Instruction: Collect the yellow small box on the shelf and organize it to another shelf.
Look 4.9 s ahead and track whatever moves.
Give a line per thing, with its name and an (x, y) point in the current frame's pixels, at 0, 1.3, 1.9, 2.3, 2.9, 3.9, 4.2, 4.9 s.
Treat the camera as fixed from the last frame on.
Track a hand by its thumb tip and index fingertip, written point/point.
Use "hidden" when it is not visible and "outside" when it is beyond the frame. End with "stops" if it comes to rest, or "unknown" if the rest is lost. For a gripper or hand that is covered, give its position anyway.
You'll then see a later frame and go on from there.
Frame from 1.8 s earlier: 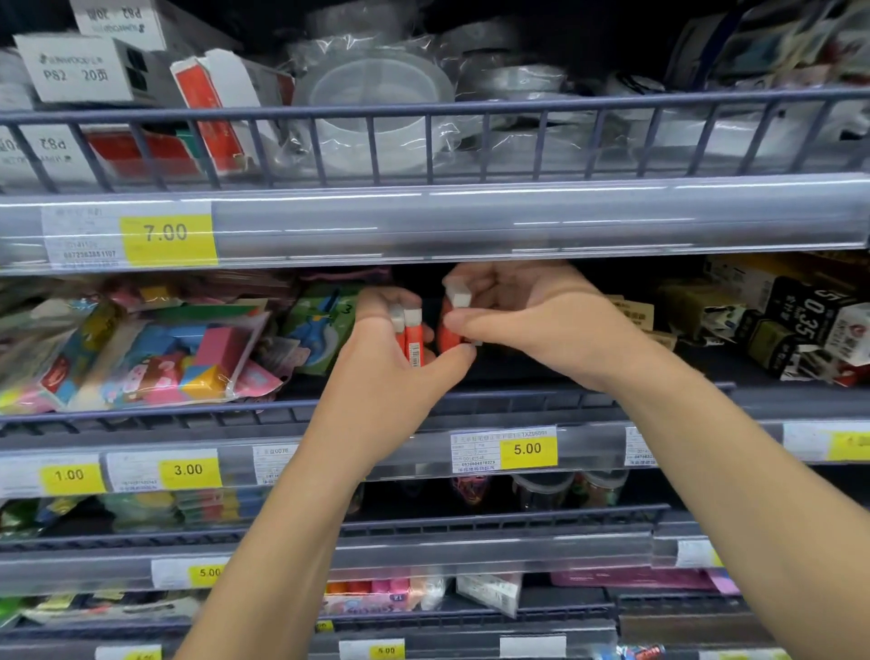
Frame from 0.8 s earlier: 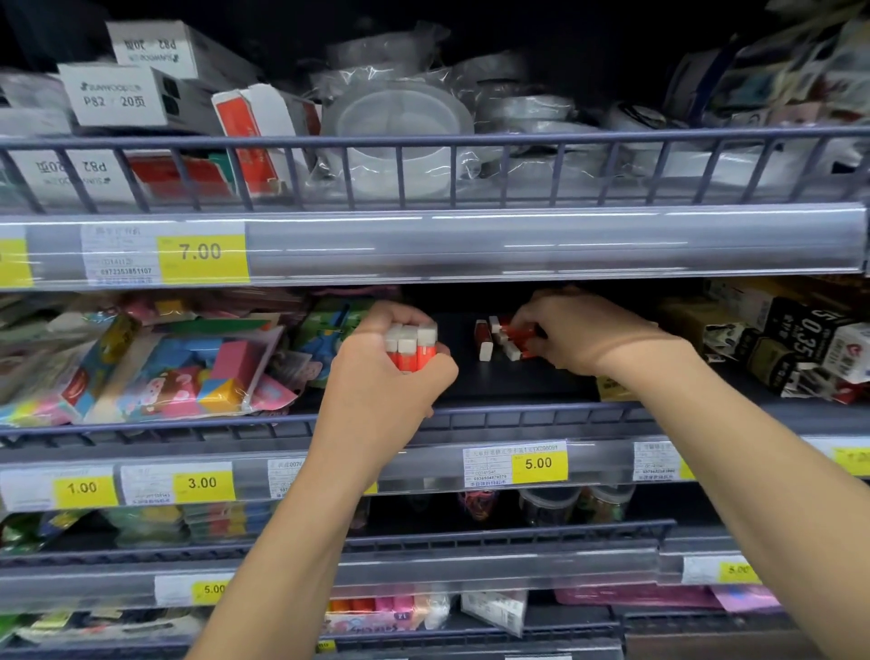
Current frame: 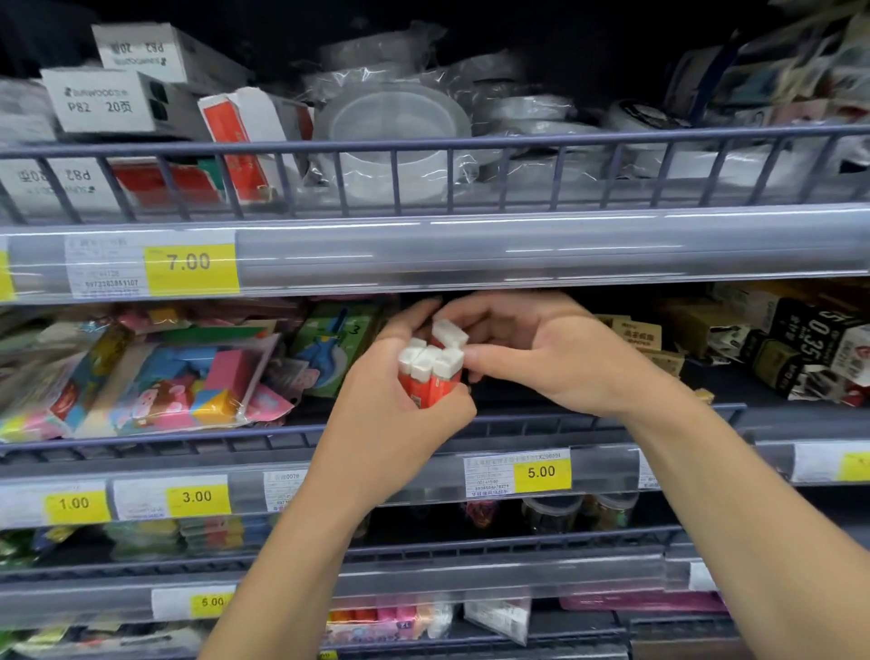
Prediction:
bunch of red and white erasers: (430, 374) (407, 360) (414, 355) (402, 357) (400, 357) (390, 350) (388, 350) (378, 354)
red and white eraser: hidden (480, 341) (444, 343) hidden hidden hidden hidden hidden
red and white eraser: hidden hidden hidden hidden (509, 333) (423, 335) hidden hidden
left hand: (467, 394)/(457, 356) (437, 383)/(431, 340) (458, 372)/(440, 312) (441, 374)/(434, 321) (434, 374)/(430, 324) (457, 340)/(412, 311) (447, 346)/(409, 312) (426, 359)/(403, 324)
right hand: (466, 355)/(442, 325) (486, 359)/(480, 357) (444, 373)/(444, 339) (433, 388)/(421, 342) (518, 341)/(496, 304) (432, 372)/(431, 323) (419, 381)/(427, 332) (508, 333)/(488, 307)

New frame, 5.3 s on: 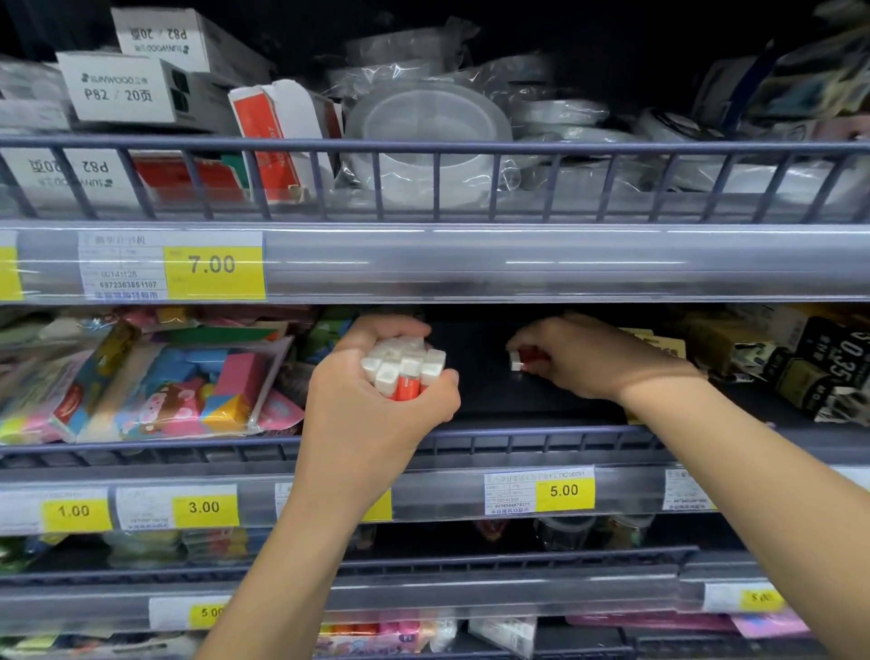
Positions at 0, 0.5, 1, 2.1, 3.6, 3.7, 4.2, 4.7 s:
bunch of red and white erasers: (404, 369) (376, 416) outside hidden outside outside outside outside
red and white eraser: (526, 359) (538, 406) outside outside outside outside outside outside
left hand: (453, 376)/(428, 339) (436, 420)/(416, 375) outside outside outside outside outside outside
right hand: (524, 363)/(503, 345) (515, 408)/(508, 370) outside outside outside outside outside outside

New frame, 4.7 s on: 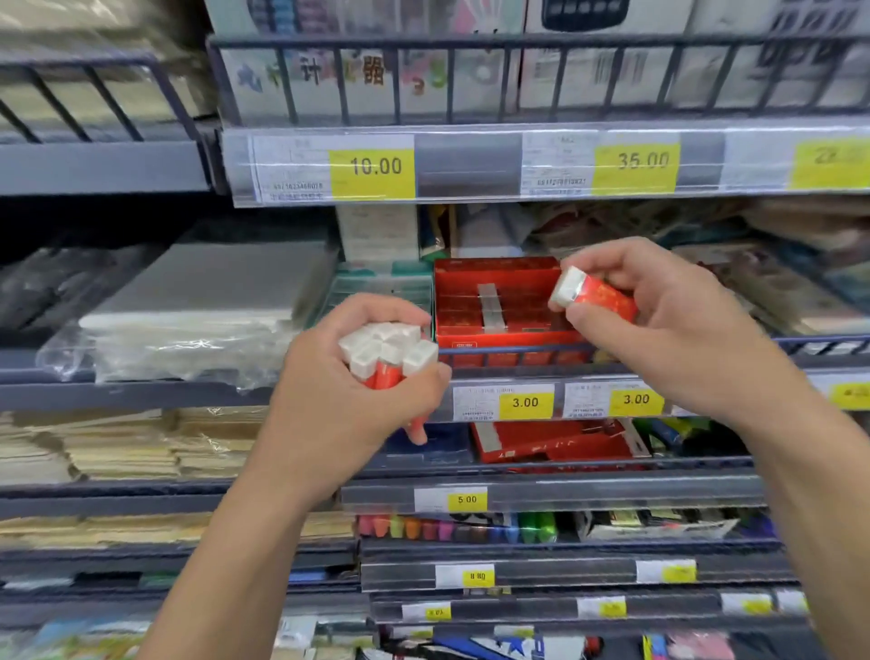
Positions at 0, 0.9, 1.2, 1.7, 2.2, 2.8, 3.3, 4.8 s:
bunch of red and white erasers: (387, 355) (377, 304) (386, 305) (392, 303) (395, 301) (397, 296) (352, 288) (351, 290)
red and white eraser: (593, 297) (525, 328) (523, 324) (528, 327) (527, 329) hidden hidden hidden
red and white eraser: hidden hidden hidden hidden hidden hidden (485, 271) (505, 324)
left hand: (443, 372)/(426, 329) (428, 324)/(415, 282) (436, 323)/(421, 282) (441, 321)/(426, 279) (444, 319)/(429, 275) (455, 302)/(438, 276) (413, 281)/(390, 257) (407, 288)/(391, 263)
right hand: (568, 306)/(558, 271) (530, 311)/(505, 324) (524, 315)/(511, 321) (524, 313)/(512, 332) (565, 311)/(515, 344) (449, 334)/(417, 280) (487, 269)/(480, 252) (518, 311)/(489, 329)

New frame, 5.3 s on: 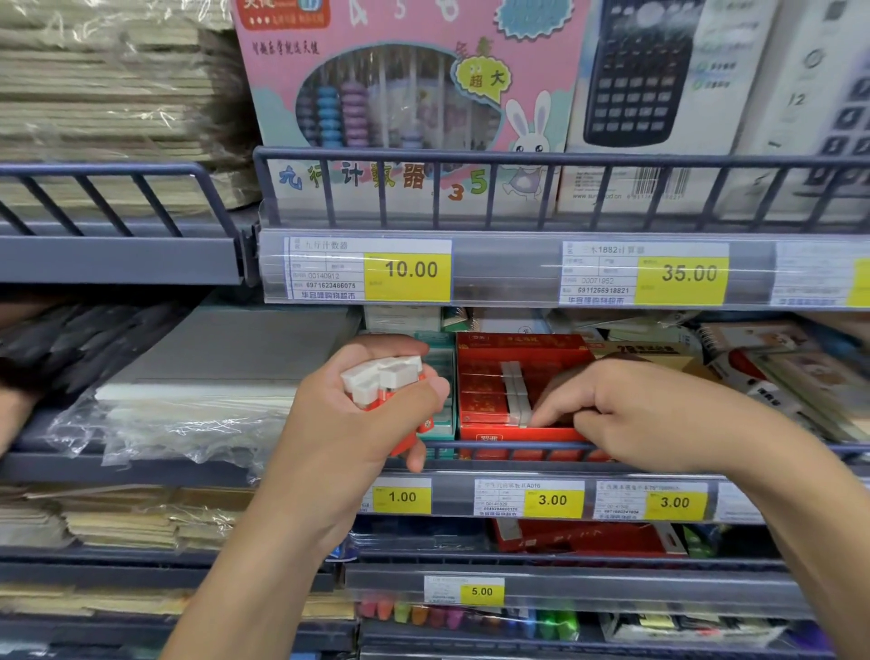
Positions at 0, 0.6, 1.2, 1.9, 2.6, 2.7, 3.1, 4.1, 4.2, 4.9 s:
bunch of red and white erasers: (385, 385) (381, 386) (379, 389) (430, 401) (385, 385) (385, 385) (381, 387) (432, 392) (427, 389) (408, 385)
red and white eraser: hidden hidden hidden hidden (510, 399) (503, 407) (495, 421) hidden hidden hidden
left hand: (443, 391)/(427, 363) (439, 397)/(427, 358) (436, 395)/(424, 360) (472, 434)/(466, 392) (441, 399)/(422, 369) (441, 398)/(421, 368) (437, 401)/(419, 368) (512, 386)/(463, 382) (501, 374)/(463, 379) (457, 333)/(445, 372)
right hand: (564, 406)/(517, 426) (569, 389)/(547, 409) (580, 400)/(550, 428) (475, 400)/(440, 359) (521, 389)/(508, 383) (513, 400)/(498, 395) (514, 406)/(490, 418) (469, 418)/(455, 380) (464, 417)/(465, 387) (441, 437)/(474, 382)

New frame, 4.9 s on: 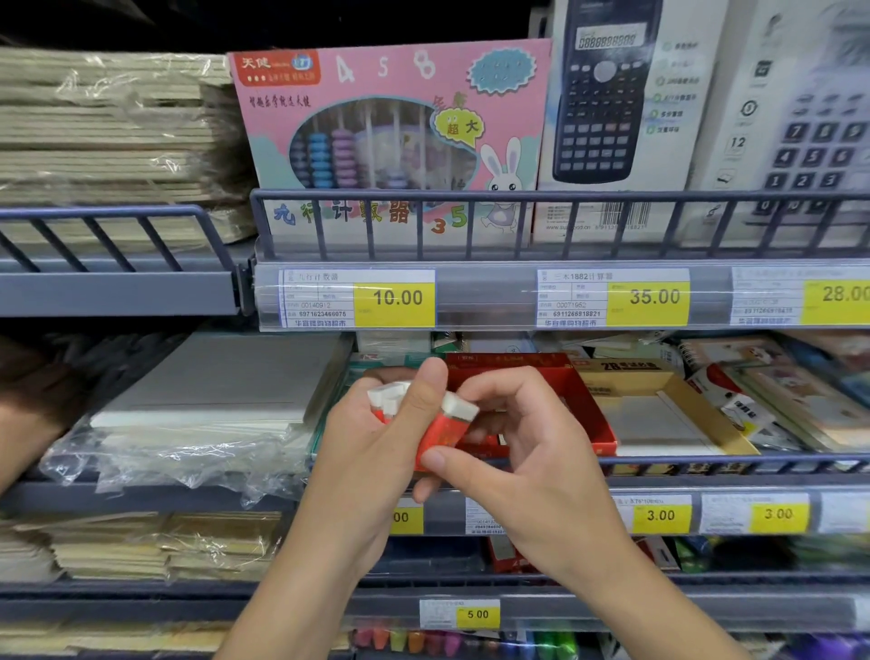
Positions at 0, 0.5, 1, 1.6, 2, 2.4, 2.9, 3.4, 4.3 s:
bunch of red and white erasers: (397, 407) (385, 400) (398, 402) (406, 409) (409, 410) (412, 419) (403, 418) (396, 408) (393, 410)
red and white eraser: (446, 427) (533, 378) (539, 433) (543, 439) (542, 439) hidden hidden hidden hidden
red and white eraser: hidden hidden hidden hidden hidden (448, 421) (472, 399) (491, 375) (474, 380)
left hand: (442, 356)/(434, 393) (424, 411)/(404, 382) (441, 393)/(422, 393) (445, 398)/(442, 402) (447, 395)/(437, 400) (471, 415)/(451, 396) (463, 403)/(448, 398) (448, 399)/(427, 395) (428, 379)/(433, 395)
right hand: (429, 456)/(460, 402) (530, 391)/(525, 358) (528, 425)/(537, 416) (521, 430)/(525, 421) (539, 415)/(531, 416) (487, 401)/(467, 377) (490, 376)/(478, 367) (503, 385)/(497, 373) (470, 377)/(466, 365)

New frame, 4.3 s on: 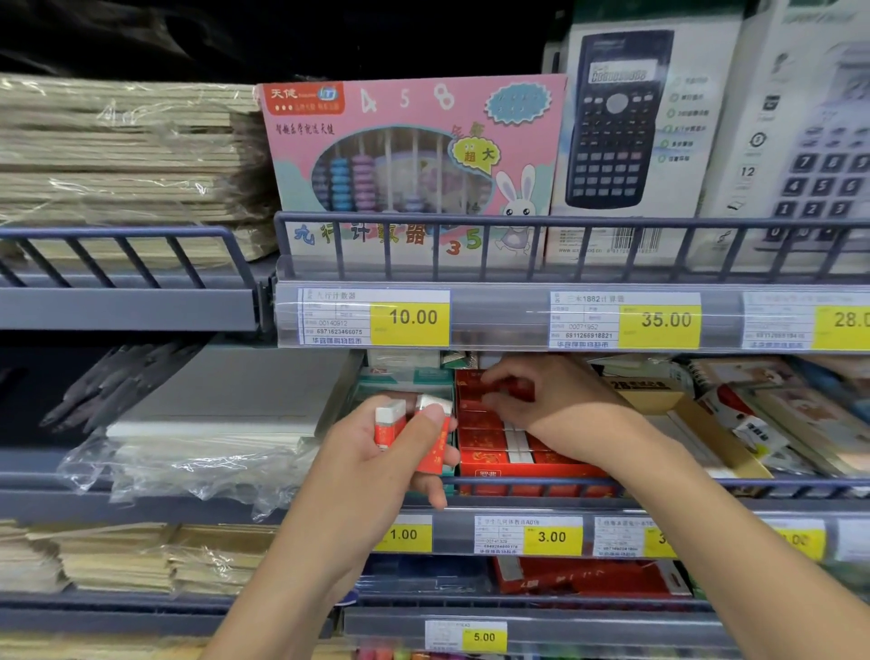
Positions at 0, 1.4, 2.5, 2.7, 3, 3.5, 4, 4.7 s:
bunch of red and white erasers: (405, 427) (431, 425) hidden hidden hidden hidden hidden hidden
red and white eraser: (434, 433) (511, 404) hidden hidden hidden hidden hidden hidden
red and white eraser: hidden hidden (447, 415) (462, 418) (487, 398) (491, 417) (479, 425) hidden
left hand: (441, 397)/(445, 413) (473, 408)/(453, 408) (462, 415)/(448, 399) (480, 417)/(472, 404) (482, 413)/(451, 411) (487, 477)/(483, 457) (462, 466)/(474, 442) outside
right hand: (480, 394)/(476, 382) (505, 422)/(498, 387) (506, 421)/(492, 376) (482, 442)/(466, 393) (504, 412)/(493, 390) (499, 416)/(489, 404) (492, 409)/(487, 390) outside

